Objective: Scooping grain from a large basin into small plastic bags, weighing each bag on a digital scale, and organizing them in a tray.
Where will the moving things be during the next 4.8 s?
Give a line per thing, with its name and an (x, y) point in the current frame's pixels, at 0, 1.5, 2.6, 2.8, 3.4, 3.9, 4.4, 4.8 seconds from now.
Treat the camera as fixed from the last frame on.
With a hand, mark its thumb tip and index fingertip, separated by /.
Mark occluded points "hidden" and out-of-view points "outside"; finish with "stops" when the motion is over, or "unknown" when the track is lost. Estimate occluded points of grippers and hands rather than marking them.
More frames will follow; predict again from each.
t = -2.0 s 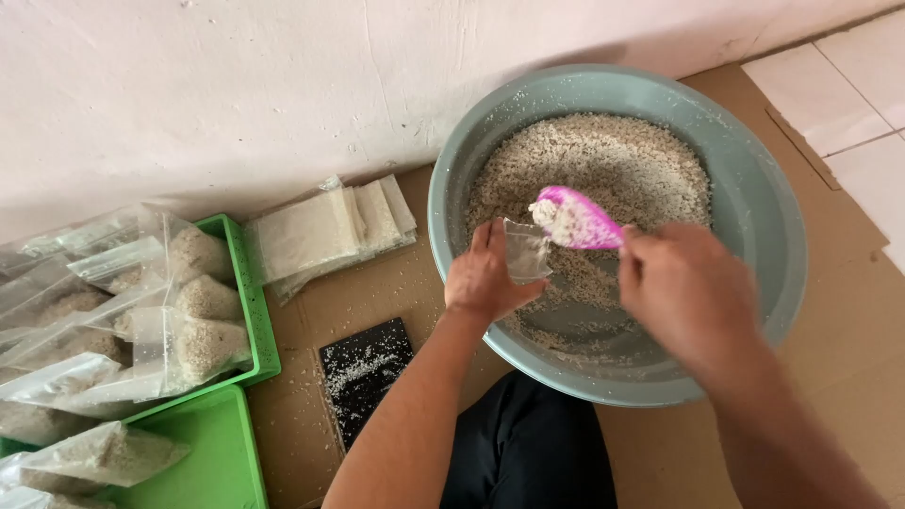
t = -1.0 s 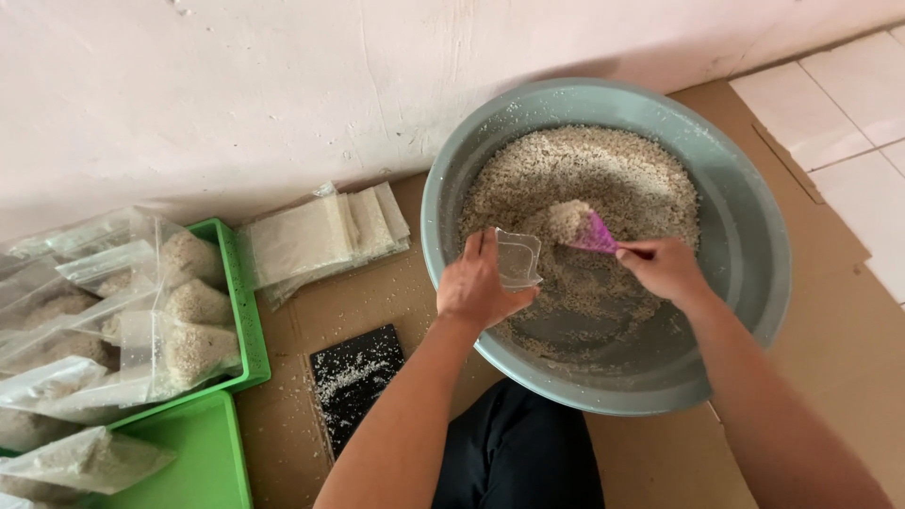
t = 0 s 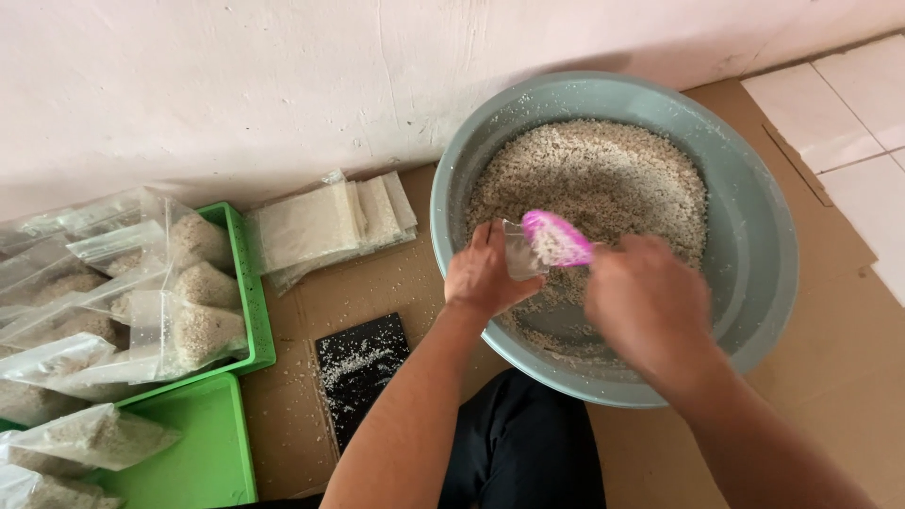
pink plastic scoop: (564, 240) (598, 226) (612, 270) (580, 269) (581, 228) (566, 231) (600, 256) (576, 244)
right hand: (593, 285)/(603, 279) (639, 254)/(632, 252) (636, 277)/(650, 286) (604, 277)/(610, 286) (617, 250)/(608, 260) (606, 265)/(611, 263) (624, 270)/(636, 286) (594, 254)/(596, 253)

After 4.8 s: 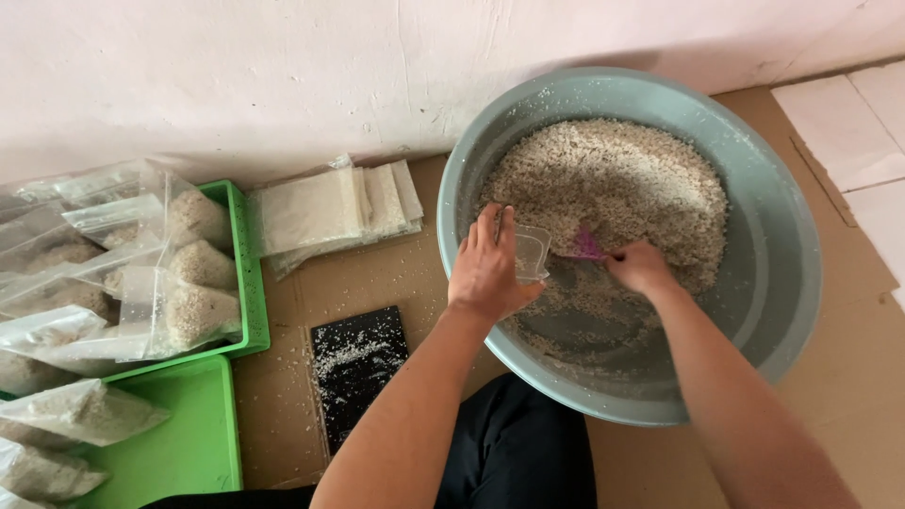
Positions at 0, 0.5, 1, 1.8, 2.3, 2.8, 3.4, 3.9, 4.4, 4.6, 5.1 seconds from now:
pink plastic scoop: (587, 247) (596, 237) (553, 251) (550, 253) (601, 224) (579, 243) (607, 264) (585, 231) (579, 239) (575, 241) (626, 259)
right hand: (604, 259)/(607, 259) (639, 269)/(629, 264) (591, 284)/(598, 282) (564, 262)/(574, 286) (637, 258)/(630, 247) (616, 280)/(624, 273) (624, 270)/(638, 292) (608, 256)/(607, 260) (613, 264)/(613, 265) (615, 275)/(616, 266) (638, 263)/(655, 281)

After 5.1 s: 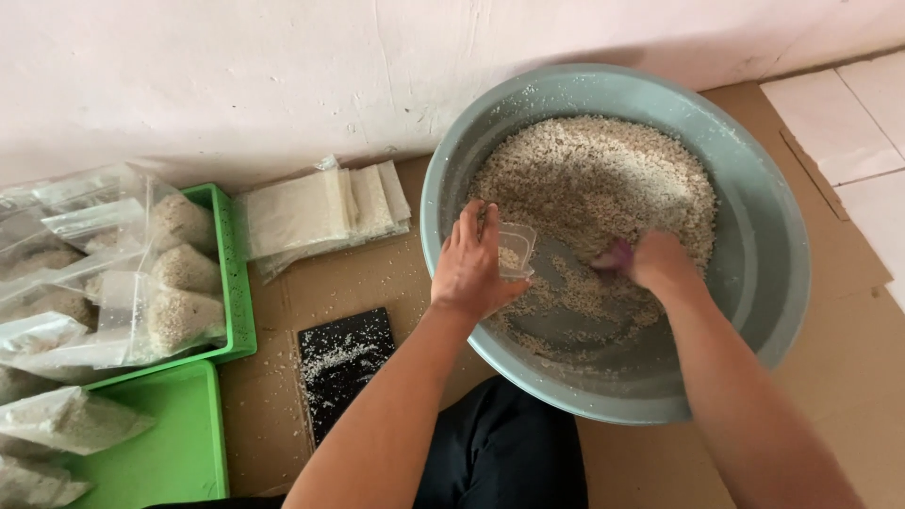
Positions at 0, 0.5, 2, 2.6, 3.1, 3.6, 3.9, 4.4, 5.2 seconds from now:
pink plastic scoop: (615, 256) (606, 239) (603, 286) (554, 328) stops
small clear zip bag: (515, 250) (515, 249) (515, 253) (516, 265) (539, 259) (541, 293) (530, 284) (305, 414) (319, 418)
left hand: (528, 286)/(494, 208) (528, 286)/(493, 207) (523, 292)/(501, 208) (506, 286)/(518, 237) (507, 233)/(525, 234) (474, 246)/(513, 239) (456, 244)/(496, 237) (247, 414)/(260, 416) (281, 431)/(287, 403)
right hand: (629, 260)/(646, 278) (630, 249)/(632, 252) (620, 306)/(638, 324) (533, 288)/(536, 276) (599, 257)/(612, 235) (603, 268)/(607, 252) (611, 247)/(663, 237) (370, 373)/(388, 362) (375, 405)/(381, 354)

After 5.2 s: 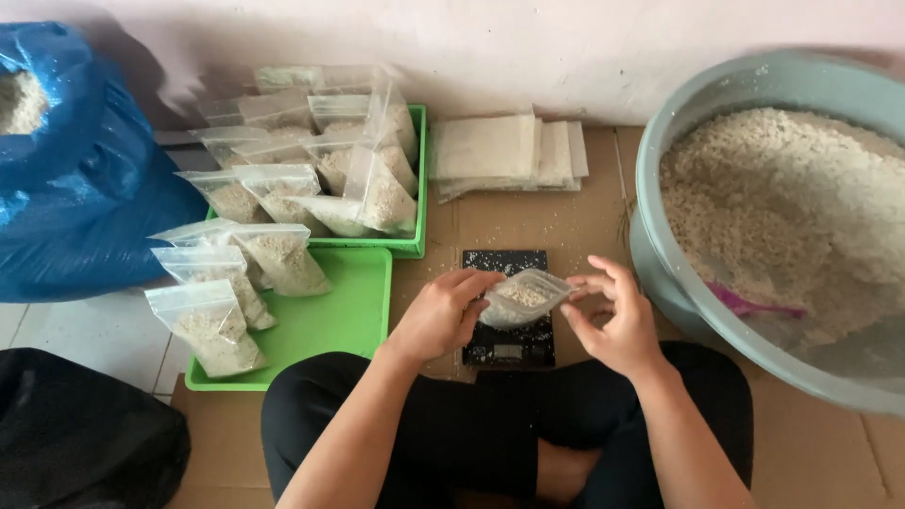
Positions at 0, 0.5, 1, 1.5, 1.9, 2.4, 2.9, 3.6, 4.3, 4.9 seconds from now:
pink plastic scoop: (741, 304) (741, 304) (741, 304) (741, 304) (741, 304) (723, 282) (753, 247) (701, 254) (770, 239) (574, 257)
left hand: (489, 300)/(503, 276) (465, 300)/(479, 264) (460, 305)/(441, 293) (464, 323)/(443, 303) (433, 332)/(421, 313) (412, 342)/(411, 316) (399, 337)/(402, 319) (423, 334)/(419, 311) (471, 281)/(473, 258) (491, 319)/(507, 288)
right hand: (565, 309)/(590, 261) (563, 314)/(574, 266) (603, 280)/(608, 258) (797, 281)/(798, 269) (761, 321)/(767, 318) (717, 317)/(733, 321) (761, 270)/(758, 290) (709, 272)/(701, 290) (814, 266)/(806, 279) (621, 276)/(617, 273)

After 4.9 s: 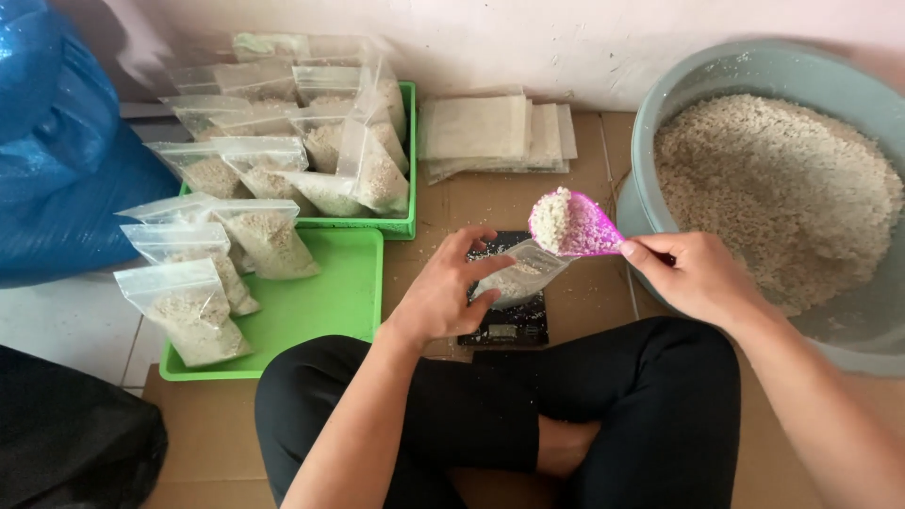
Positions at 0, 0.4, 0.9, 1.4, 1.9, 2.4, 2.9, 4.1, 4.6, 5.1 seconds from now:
pink plastic scoop: (585, 228) (572, 246) (640, 205) (779, 233) (706, 209) (753, 191) (591, 223) (774, 147) (761, 211) (695, 217)
left hand: (497, 294)/(514, 261) (498, 299)/(516, 263) (500, 292)/(513, 242) (475, 268)/(486, 239) (472, 269)/(482, 234) (485, 268)/(491, 235) (488, 265)/(488, 216) (489, 270)/(493, 228) (466, 284)/(470, 253) (459, 282)/(473, 241)
right hand: (627, 248)/(618, 247) (612, 266)/(615, 244) (685, 242)/(685, 229) (814, 258)/(814, 268) (718, 219)/(718, 243) (793, 221)/(790, 234) (633, 250)/(629, 243) (808, 197)/(792, 217) (790, 240)/(792, 246) (705, 229)/(696, 234)

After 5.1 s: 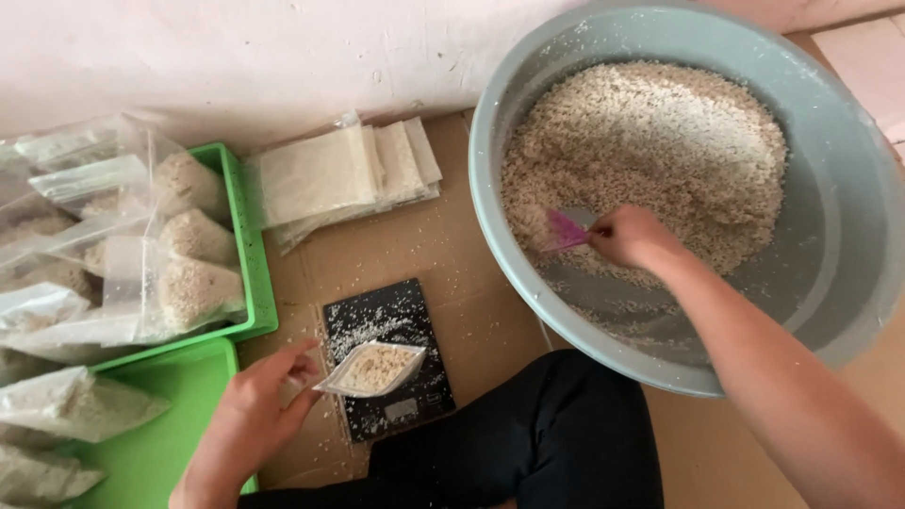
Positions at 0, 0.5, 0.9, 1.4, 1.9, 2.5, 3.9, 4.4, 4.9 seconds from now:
pink plastic scoop: (570, 232) (628, 220) (607, 204) (424, 310) (405, 337) (404, 349) (561, 225) (613, 214) (615, 237)
left hand: (316, 393)/(319, 341) (327, 394)/(321, 348) (329, 388)/(328, 349) (337, 396)/(326, 357) (358, 434)/(349, 389) (354, 428)/(347, 382) (315, 383)/(313, 356) (318, 395)/(314, 361) (321, 395)/(314, 364)
right hand: (588, 236)/(583, 239) (669, 249)/(672, 236) (664, 239)/(661, 222) (471, 332)/(473, 314) (454, 346)/(442, 324) (465, 356)/(452, 346) (585, 228)/(579, 232) (664, 243)/(652, 231) (667, 261)/(651, 258)

